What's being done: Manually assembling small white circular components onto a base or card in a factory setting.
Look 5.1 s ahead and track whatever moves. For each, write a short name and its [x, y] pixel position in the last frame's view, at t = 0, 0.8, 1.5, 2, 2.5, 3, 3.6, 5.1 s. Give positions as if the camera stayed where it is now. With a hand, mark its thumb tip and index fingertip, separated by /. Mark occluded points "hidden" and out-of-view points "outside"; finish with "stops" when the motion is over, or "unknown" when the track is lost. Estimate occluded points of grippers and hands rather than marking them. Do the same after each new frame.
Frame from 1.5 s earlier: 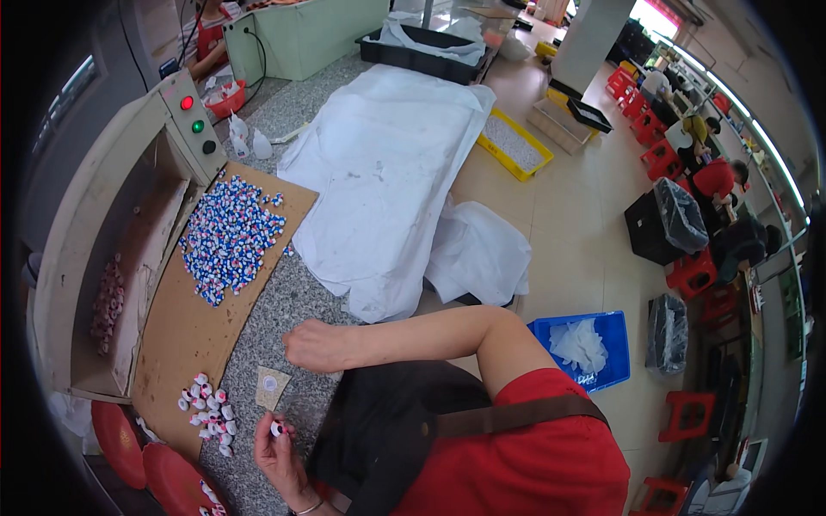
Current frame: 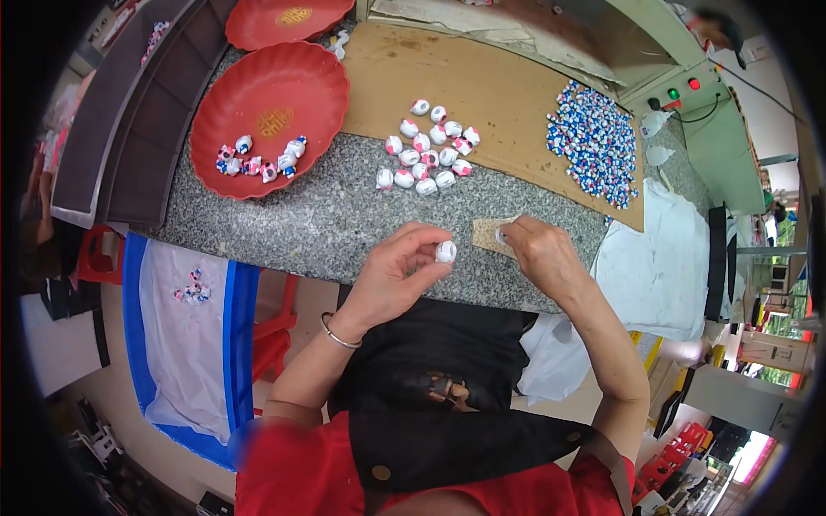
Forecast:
white and pink toy head: [445, 252] [493, 262] [467, 242] [293, 159] [268, 169] hidden hidden hidden
small blue and white toy body: hidden [507, 260] [477, 241] [296, 149] [270, 159] hidden hidden hidden
left hand: [445, 270]/[451, 238] [485, 270]/[497, 244] [464, 249]/[481, 234] [303, 166]/[291, 147] [277, 172]/[263, 161] [248, 182]/[231, 172] [368, 173]/[367, 159] [452, 263]/[463, 245]
right hand: [517, 241]/[515, 240] [513, 264]/[507, 253] [502, 237]/[495, 214] [563, 159]/[561, 145] [556, 150]/[555, 135] [557, 167]/[557, 158] [561, 171]/[555, 159] [523, 243]/[520, 232]

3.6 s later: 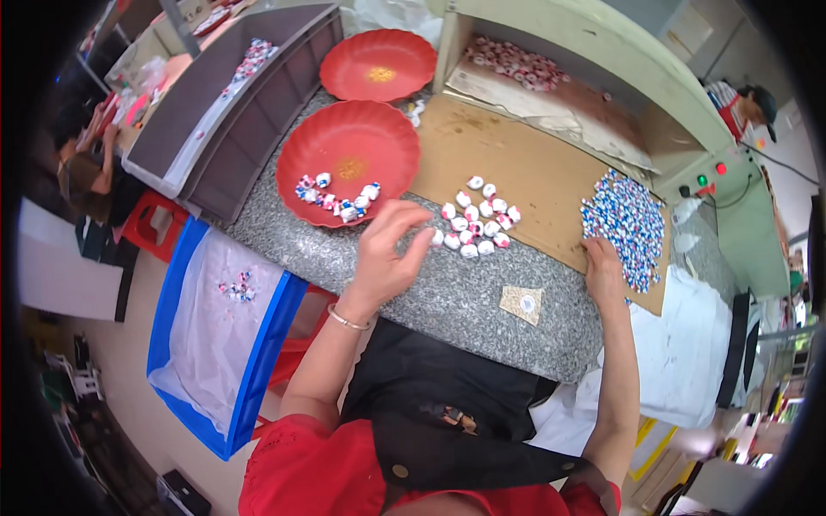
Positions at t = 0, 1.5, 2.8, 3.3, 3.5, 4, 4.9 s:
white and pink toy head: hidden [485, 315] [511, 319] [504, 323] [489, 312] hidden hidden
small blue and white toy body: hidden [536, 308] [523, 318] [512, 326] [499, 316] hidden hidden
left hand: [425, 231]/[427, 220] [479, 318]/[491, 306] [506, 329]/[516, 308] [499, 321]/[511, 320] [483, 309]/[497, 306] [381, 200]/[382, 178] [548, 328]/[552, 321]
right hand: [591, 255]/[587, 243] [543, 313]/[542, 304] [530, 321]/[523, 314] [513, 333]/[512, 318] [509, 321]/[507, 305] [596, 260]/[595, 252] [556, 330]/[562, 324]

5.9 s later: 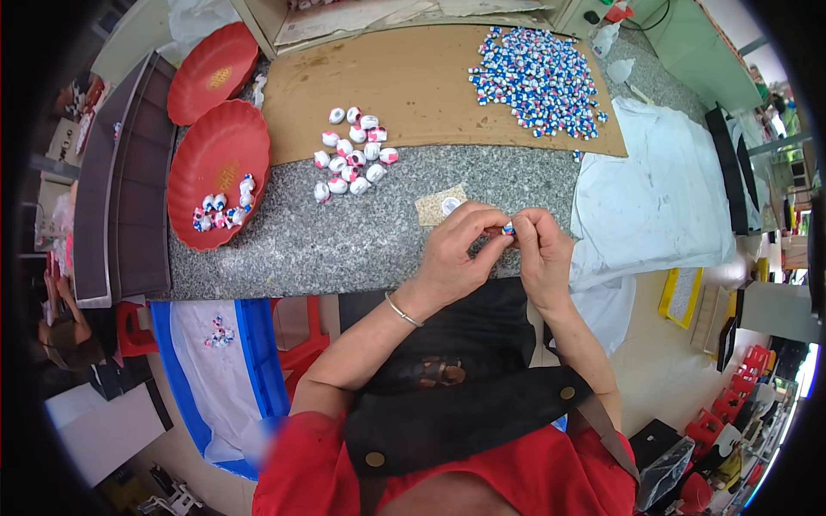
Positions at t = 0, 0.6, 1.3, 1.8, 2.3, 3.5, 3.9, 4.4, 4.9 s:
white and pink toy head: [388, 155] [388, 155] [391, 156] [393, 157] [397, 201] [407, 212] [434, 226] [414, 230] hidden
small blue and white toy body: [508, 228] [504, 217] [513, 186] [485, 194] [471, 203] [458, 201] [456, 219] [430, 231] hidden
left hand: [507, 239]/[506, 226] [505, 227]/[504, 210] [403, 169]/[405, 162] [402, 170]/[405, 153] [412, 217]/[412, 185] [420, 227]/[415, 198] [438, 239]/[441, 210] [416, 234]/[434, 214] [238, 206]/[223, 188]
right hand: [517, 218]/[513, 223] [535, 226]/[532, 215] [517, 194]/[515, 182] [493, 195]/[488, 186] [477, 207]/[471, 196] [464, 212]/[460, 199] [459, 225]/[453, 215] [435, 241]/[427, 227] [484, 104]/[486, 96]

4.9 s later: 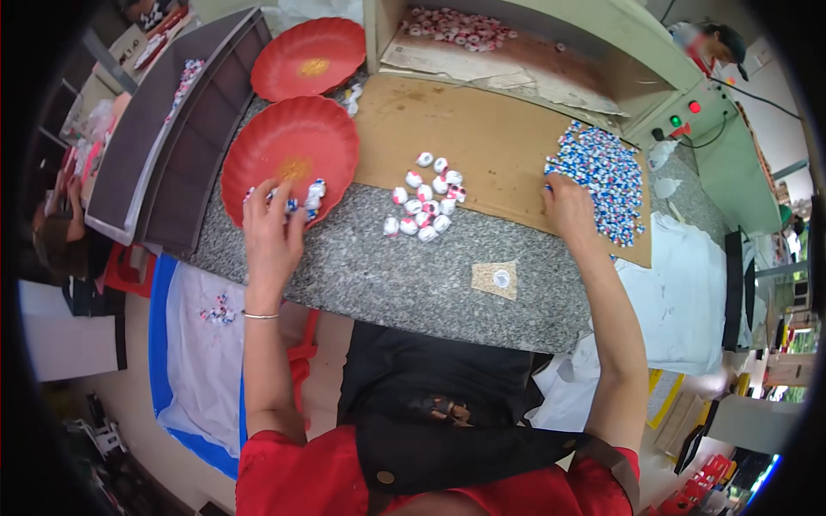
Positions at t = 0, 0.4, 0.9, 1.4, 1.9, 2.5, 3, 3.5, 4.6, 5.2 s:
white and pink toy head: [441, 223] [447, 240] [455, 264] [459, 288] [453, 281] [479, 287] [485, 304] [423, 270] hidden hidden
small blue and white toy body: hidden hidden hidden [541, 275] [530, 277] [512, 279] [497, 306] [438, 269] hidden hidden
white and pink toy head: hidden hidden [458, 219] [458, 219] [458, 219] [458, 219] [458, 219] [458, 219] [456, 189] [437, 280]
left hand: [303, 208]/[296, 184] [447, 234]/[447, 226] [452, 273]/[462, 252] [455, 299]/[466, 275] [452, 298]/[458, 267] [478, 300]/[483, 276] [483, 307]/[499, 294] [423, 278]/[433, 261] [465, 223]/[477, 215] [439, 291]/[448, 266]
right hand: [546, 191]/[550, 185] [557, 258]/[554, 245] [551, 282]/[542, 272] [543, 282]/[541, 271] [515, 282]/[512, 275] [512, 286]/[510, 275] [498, 311]/[499, 301] [512, 260]/[510, 249] [544, 280]/[547, 273] [509, 285]/[506, 277]

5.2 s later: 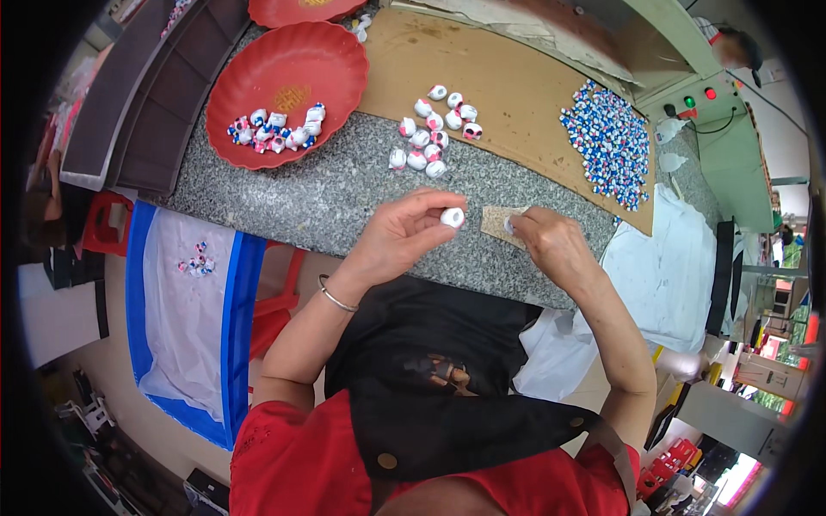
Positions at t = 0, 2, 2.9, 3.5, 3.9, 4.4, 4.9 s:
white and pink toy head: [472, 130] hidden [454, 226] [476, 224] [498, 237] [497, 249] hidden
small blue and white toy body: hidden hidden hidden hidden [520, 232] [507, 251] hidden
left hand: [449, 231]/[461, 204] [466, 139]/[473, 131] [449, 241]/[457, 215] [473, 243]/[480, 212] [493, 251]/[504, 226] [492, 249]/[510, 243] [282, 149]/[281, 123]
right hand: [518, 233]/[516, 224] [582, 184]/[585, 176] [542, 223]/[540, 212] [522, 233]/[520, 224] [521, 240]/[519, 231] [506, 260]/[507, 246] [596, 198]/[591, 189]

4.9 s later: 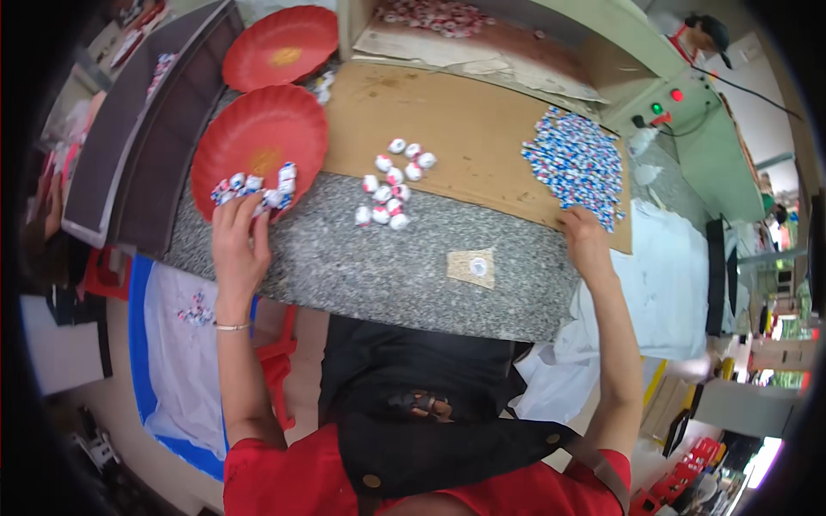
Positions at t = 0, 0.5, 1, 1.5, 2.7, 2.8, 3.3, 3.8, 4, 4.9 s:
white and pink toy head: [400, 221] [406, 242] [412, 264] [433, 274] [363, 244] [294, 216] hidden hidden hidden hidden
small blue and white toy body: hidden [555, 232] [510, 266] [484, 265] [375, 242] [303, 211] hidden hidden hidden hidden
left hand: [264, 212]/[261, 190] [401, 232]/[410, 224] [415, 278]/[418, 254] [435, 291]/[439, 260] [364, 251]/[372, 233] [297, 224]/[300, 203] [236, 222]/[229, 204] [249, 205]/[246, 187] [249, 209]/[248, 190] [278, 224]/[277, 204]
right hand: [571, 227]/[564, 219] [552, 242]/[554, 229] [516, 270]/[515, 261] [492, 271]/[489, 264] [536, 228]/[527, 223] [590, 188]/[581, 189] [636, 128]/[631, 138] [632, 122]/[635, 128] [634, 121]/[637, 128] [640, 129]/[648, 133]

